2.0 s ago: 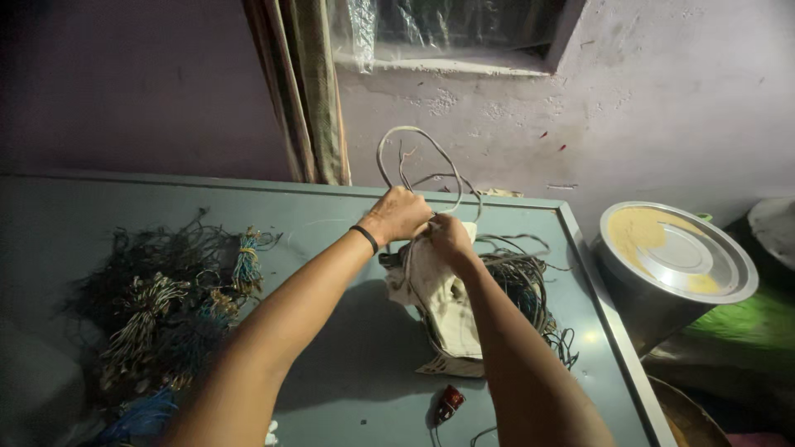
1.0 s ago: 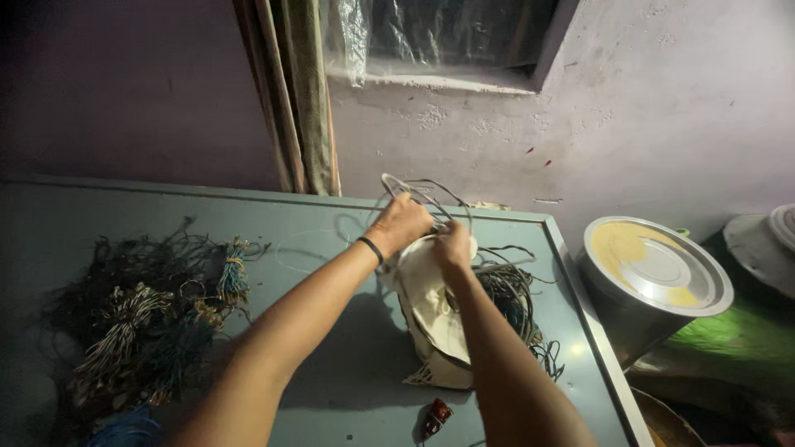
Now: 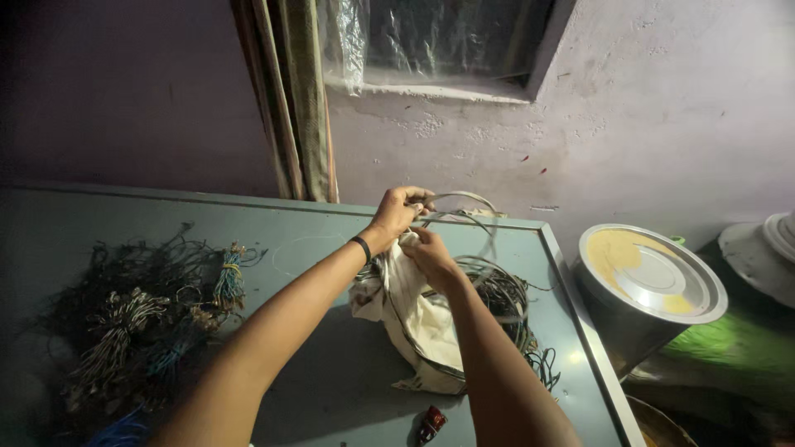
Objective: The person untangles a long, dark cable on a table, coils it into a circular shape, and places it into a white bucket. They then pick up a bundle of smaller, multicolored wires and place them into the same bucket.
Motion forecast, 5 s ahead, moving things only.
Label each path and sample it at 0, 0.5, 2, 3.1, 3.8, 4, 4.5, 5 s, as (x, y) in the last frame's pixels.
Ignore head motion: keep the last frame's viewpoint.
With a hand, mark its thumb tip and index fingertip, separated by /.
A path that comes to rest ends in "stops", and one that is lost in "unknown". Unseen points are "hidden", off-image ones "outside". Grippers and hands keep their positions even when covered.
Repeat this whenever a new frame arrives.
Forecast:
long dark grey cable: (457, 221) (407, 248) (407, 252) (401, 245) (405, 244) (409, 230) (410, 228) (402, 228)
cream fringed cloth: (416, 317) (449, 327) (449, 317) (439, 320) (439, 316) (442, 317) (428, 318) (434, 312)
left hand: (420, 208)/(432, 198) (386, 198)/(396, 189) (417, 238)/(422, 231) (421, 209)/(421, 212) (419, 200)/(420, 203) (398, 170)/(396, 176) (428, 222)/(414, 221) (423, 194)/(418, 204)
right hand: (402, 245)/(399, 233) (477, 264)/(474, 270) (441, 229)/(447, 234) (448, 235)/(442, 241) (453, 222)/(445, 230) (456, 243)/(449, 239) (428, 223)/(419, 228) (442, 231)/(435, 228)

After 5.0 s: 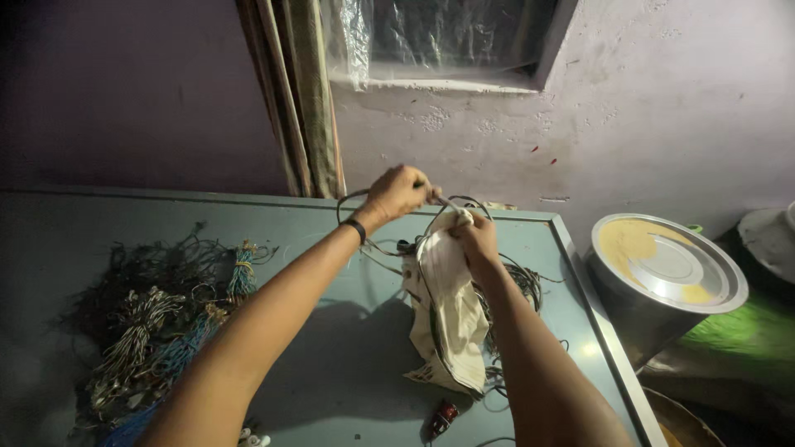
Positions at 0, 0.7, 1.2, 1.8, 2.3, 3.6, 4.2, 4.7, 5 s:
long dark grey cable: (416, 223) (431, 222) (448, 211) (452, 220) (452, 218) (465, 216) (470, 274) (454, 274) (452, 272)
cream fringed cloth: (448, 308) (448, 313) (450, 311) (452, 314) (455, 314) (429, 329) (401, 359) stops
left hand: (437, 189)/(431, 199) (442, 177)/(428, 195) (471, 177)/(453, 181) (480, 211)/(465, 214) (482, 206)/(471, 209) (477, 155)/(468, 169) (449, 214)/(434, 220) (455, 267)/(459, 243) (467, 299)/(488, 287)
right hand: (456, 227)/(449, 223) (468, 236)/(457, 231) (476, 222)/(465, 226) (484, 237)/(480, 223) (480, 237)/(476, 231) (401, 286)/(391, 273) (491, 284)/(488, 289) (485, 232)/(465, 259) (478, 248)/(468, 250)

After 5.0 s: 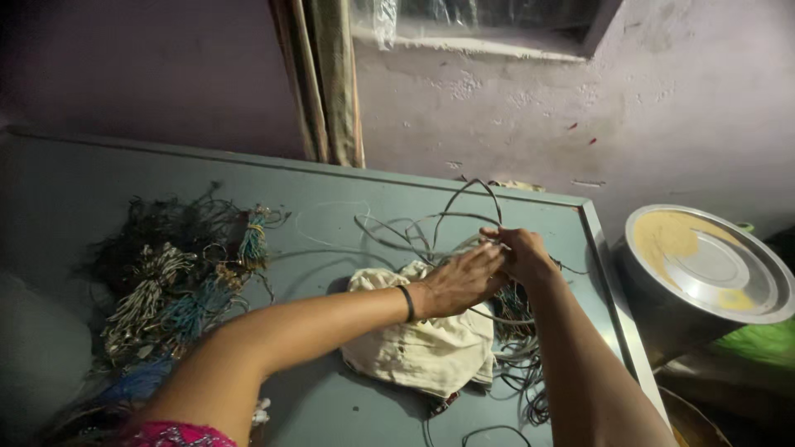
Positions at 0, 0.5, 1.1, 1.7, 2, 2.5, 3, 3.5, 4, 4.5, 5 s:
long dark grey cable: (472, 255) (479, 267) (466, 269) (483, 274) (497, 277) (502, 285) (489, 286) (487, 282) (494, 283) (498, 259) (485, 298)
cream fringed cloth: (417, 338) (419, 339) (342, 333) stops
left hand: (486, 283)/(509, 272) (432, 366)/(464, 354) (375, 306)/(388, 301) (498, 315)/(507, 310) (492, 273)/(513, 254) (490, 291)/(489, 289) (502, 346)/(486, 331) (474, 283)/(468, 290) (457, 228)/(454, 238) (535, 192)/(539, 203) (549, 288)/(535, 285)
right hand: (501, 231)/(490, 233) (524, 237)/(523, 229) (508, 236)/(505, 230) (535, 241)/(539, 234) (577, 247)/(575, 238) (563, 270)/(562, 261) (527, 265)/(524, 252) (513, 251)/(529, 249) (511, 249)/(509, 263) (518, 308)/(511, 315) (509, 315)/(498, 322)

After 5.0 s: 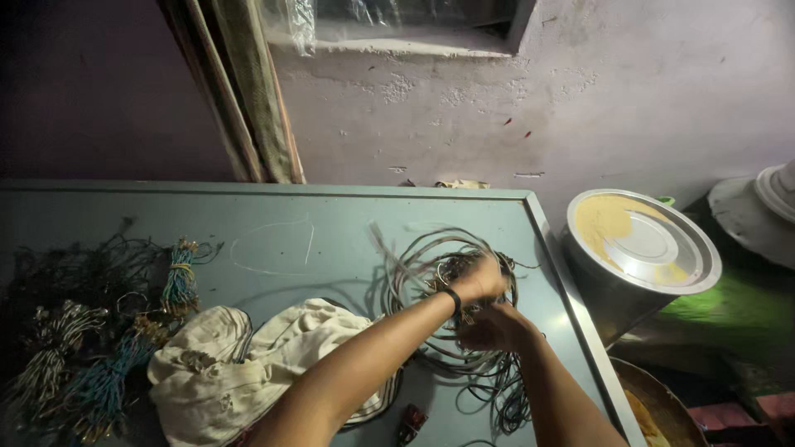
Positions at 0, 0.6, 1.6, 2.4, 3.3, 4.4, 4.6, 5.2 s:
long dark grey cable: (447, 298) (454, 302) (450, 299) (448, 302) (447, 306) (423, 237) (449, 240) (446, 230)
left hand: (507, 280)/(494, 279) (431, 211)/(403, 175) (530, 324)/(503, 288) (507, 339)/(493, 306) (449, 373)/(449, 359) (437, 244)/(431, 252) (435, 219)/(424, 231) (417, 215)/(410, 226)
right hand: (472, 312)/(463, 321) (477, 320)/(469, 331) (471, 334)/(459, 338) (485, 343)/(479, 354) (522, 337)/(514, 345) (494, 302)/(493, 312) (476, 263)/(484, 263) (513, 229)/(462, 234)

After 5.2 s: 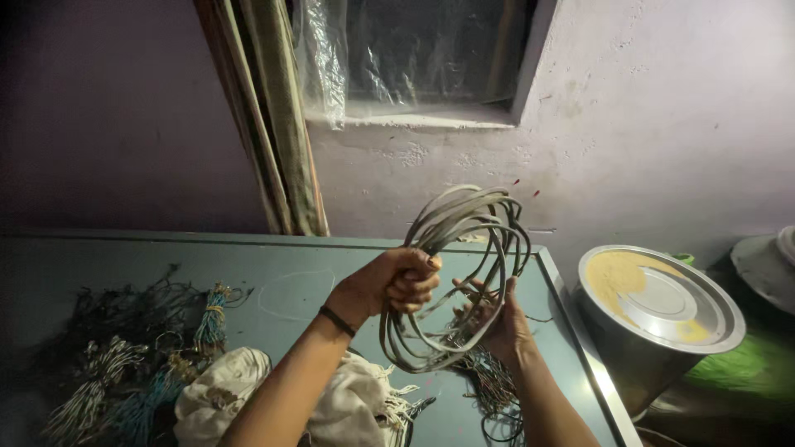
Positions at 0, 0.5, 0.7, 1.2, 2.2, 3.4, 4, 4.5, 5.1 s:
long dark grey cable: (455, 276) (455, 264) (452, 265) (420, 272) (415, 274) (427, 291) (394, 281) (365, 271) (302, 263)
left hand: (429, 261)/(422, 271) (429, 225)/(408, 239) (421, 225)/(399, 240) (375, 231)/(373, 242) (365, 232)/(365, 240) (380, 252)/(376, 262) (345, 247)/(341, 262) (313, 241)/(308, 256) (238, 237)/(234, 254)
right hand: (517, 276)/(469, 280) (508, 274)/(469, 273) (515, 282)/(478, 274) (464, 276)/(466, 293) (467, 276)/(466, 281) (460, 297)/(470, 304) (427, 287)/(434, 291) (398, 272)/(407, 276) (336, 261)/(345, 264)

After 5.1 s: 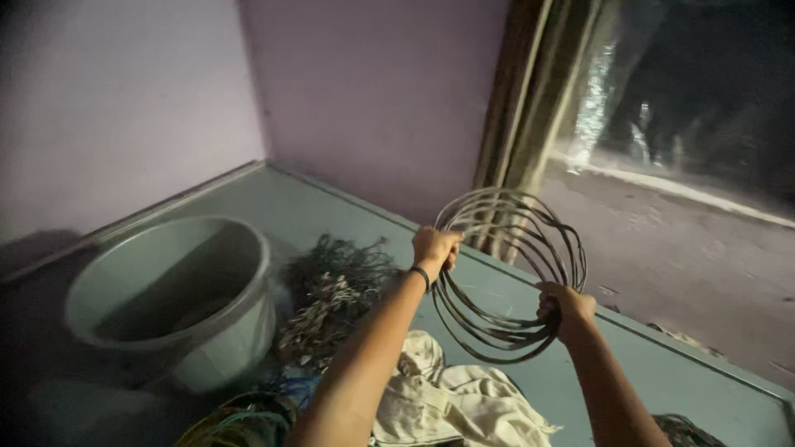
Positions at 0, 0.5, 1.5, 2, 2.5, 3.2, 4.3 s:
long dark grey cable: (508, 274) (442, 251) (239, 257) (232, 279) (236, 289) (345, 235) (598, 304)
white plastic bucket: (176, 302) (176, 302) (176, 302) (176, 302) (204, 288) (318, 242) (600, 314)
left hand: (462, 232)/(455, 245) (389, 216)/(386, 229) (185, 241)/(184, 250) (172, 283)/(141, 271) (158, 275)/(149, 256) (270, 189)/(277, 165) (528, 255)/(531, 244)
right hand: (539, 285)/(547, 291) (476, 254)/(483, 254) (287, 245)/(299, 244) (289, 272)/(297, 259) (293, 277)/(330, 256) (400, 261)/(402, 269) (667, 338)/(676, 341)

